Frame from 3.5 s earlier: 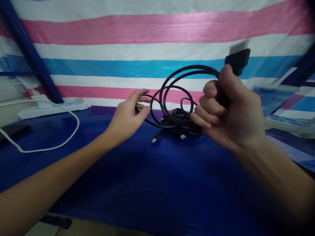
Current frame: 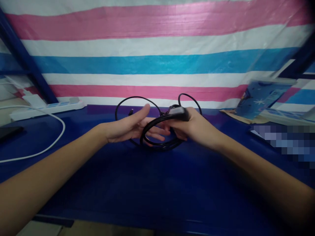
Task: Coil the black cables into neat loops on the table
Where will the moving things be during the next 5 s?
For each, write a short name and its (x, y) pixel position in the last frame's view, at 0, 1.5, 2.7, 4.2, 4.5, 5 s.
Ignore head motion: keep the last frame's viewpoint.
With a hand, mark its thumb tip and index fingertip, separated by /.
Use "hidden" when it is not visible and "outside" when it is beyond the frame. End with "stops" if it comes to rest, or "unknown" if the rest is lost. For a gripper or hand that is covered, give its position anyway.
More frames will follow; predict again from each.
black HDMI cable: (155, 125) (161, 129) hidden hidden hidden hidden
left hand: (154, 107)/(170, 130) (171, 122)/(175, 118) (142, 85)/(143, 85) (161, 85)/(167, 80) (173, 125)/(179, 110) (151, 83)/(145, 90)
right hand: (161, 121)/(169, 129) (174, 120)/(173, 117) (145, 136)/(130, 133) (175, 106)/(171, 102) (184, 112)/(183, 73) (177, 93)/(172, 96)

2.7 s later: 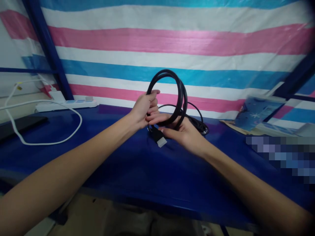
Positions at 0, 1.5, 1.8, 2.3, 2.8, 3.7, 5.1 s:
black HDMI cable: (167, 102) hidden (194, 125) hidden (182, 142) (190, 142) (119, 114)
left hand: (157, 92)/(158, 92) (175, 94)/(179, 91) (181, 123)/(185, 113) (166, 91)/(162, 96) (175, 108)/(174, 105) (184, 113)/(180, 108) (119, 105)/(116, 106)
right hand: (160, 130)/(150, 126) (183, 109)/(180, 107) (189, 115)/(189, 86) (185, 100)/(181, 102) (182, 113)/(180, 108) (185, 115)/(185, 113) (157, 143)/(153, 141)

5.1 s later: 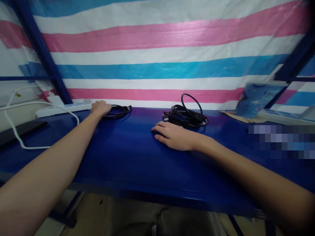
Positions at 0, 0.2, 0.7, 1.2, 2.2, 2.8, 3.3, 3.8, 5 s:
black HDMI cable: (116, 111) (109, 112) stops
black HDMI cable: (187, 114) (187, 114) (185, 111) (186, 106) (174, 109) (165, 117) (170, 116) (167, 112) (163, 113)
left hand: (116, 104)/(114, 105) (134, 100)/(136, 98) (163, 127)/(165, 130) (168, 112)/(170, 107) (157, 121)/(154, 120) (159, 94)/(164, 105) (175, 111)/(175, 107) (171, 106)/(177, 101) (174, 90)/(150, 105)
right hand: (155, 136)/(151, 136) (166, 116)/(161, 117) (177, 114)/(183, 119) (175, 104)/(178, 108) (182, 108)/(187, 111) (171, 114)/(167, 110) (176, 116)/(172, 102) (176, 109)/(172, 100) (185, 103)/(187, 92)

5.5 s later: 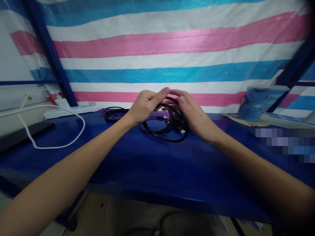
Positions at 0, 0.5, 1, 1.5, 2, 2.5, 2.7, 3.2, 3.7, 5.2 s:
black HDMI cable: (166, 119) (172, 121) (174, 105) (170, 103) (181, 102) (176, 133) (177, 132) (175, 120) (182, 116) (181, 123)
left hand: (172, 88)/(156, 110) (185, 100)/(169, 117) (169, 90)/(152, 98) (161, 85)/(150, 99) (165, 91)/(161, 104) (192, 119)/(181, 114) (196, 117)/(184, 112) (170, 93)/(166, 100) (182, 104)/(182, 96) (186, 122)/(184, 118)
right hand: (174, 98)/(165, 91) (178, 109)/(175, 109) (173, 114)/(166, 107) (153, 139)/(146, 119) (179, 99)/(174, 109) unknown

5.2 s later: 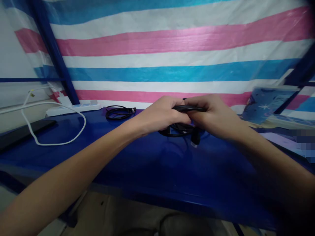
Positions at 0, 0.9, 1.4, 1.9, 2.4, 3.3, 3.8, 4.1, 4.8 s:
black HDMI cable: (185, 122) (185, 124) (190, 104) (181, 87) (166, 70) (206, 92) (193, 99) (189, 114) (190, 114)
left hand: (190, 121)/(188, 117) (204, 105)/(180, 117) (189, 95)/(162, 102) (160, 66)/(140, 84) (140, 47)/(130, 82) (195, 103)/(199, 117) (192, 97)/(173, 109) (197, 110)/(167, 123) (193, 123)/(162, 124)
right hand: (188, 115)/(184, 120) (191, 97)/(198, 118) (215, 73)/(197, 112) (174, 128)/(168, 111) (177, 117)/(163, 98) (228, 68)/(213, 82) (188, 101)/(186, 96) (183, 111)/(179, 101) (187, 100)/(191, 106)

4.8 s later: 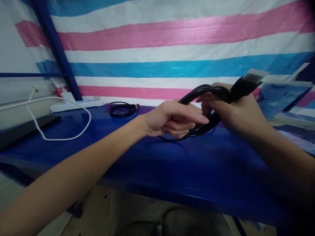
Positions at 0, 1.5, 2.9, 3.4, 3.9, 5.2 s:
black HDMI cable: (202, 109) (197, 111) (191, 124) (198, 106) (188, 117) (198, 115)
left hand: (207, 119)/(173, 120) (198, 113)/(196, 121) (259, 202)/(195, 186) (191, 99)/(166, 102) (183, 119)/(170, 121) (207, 110)/(183, 121)

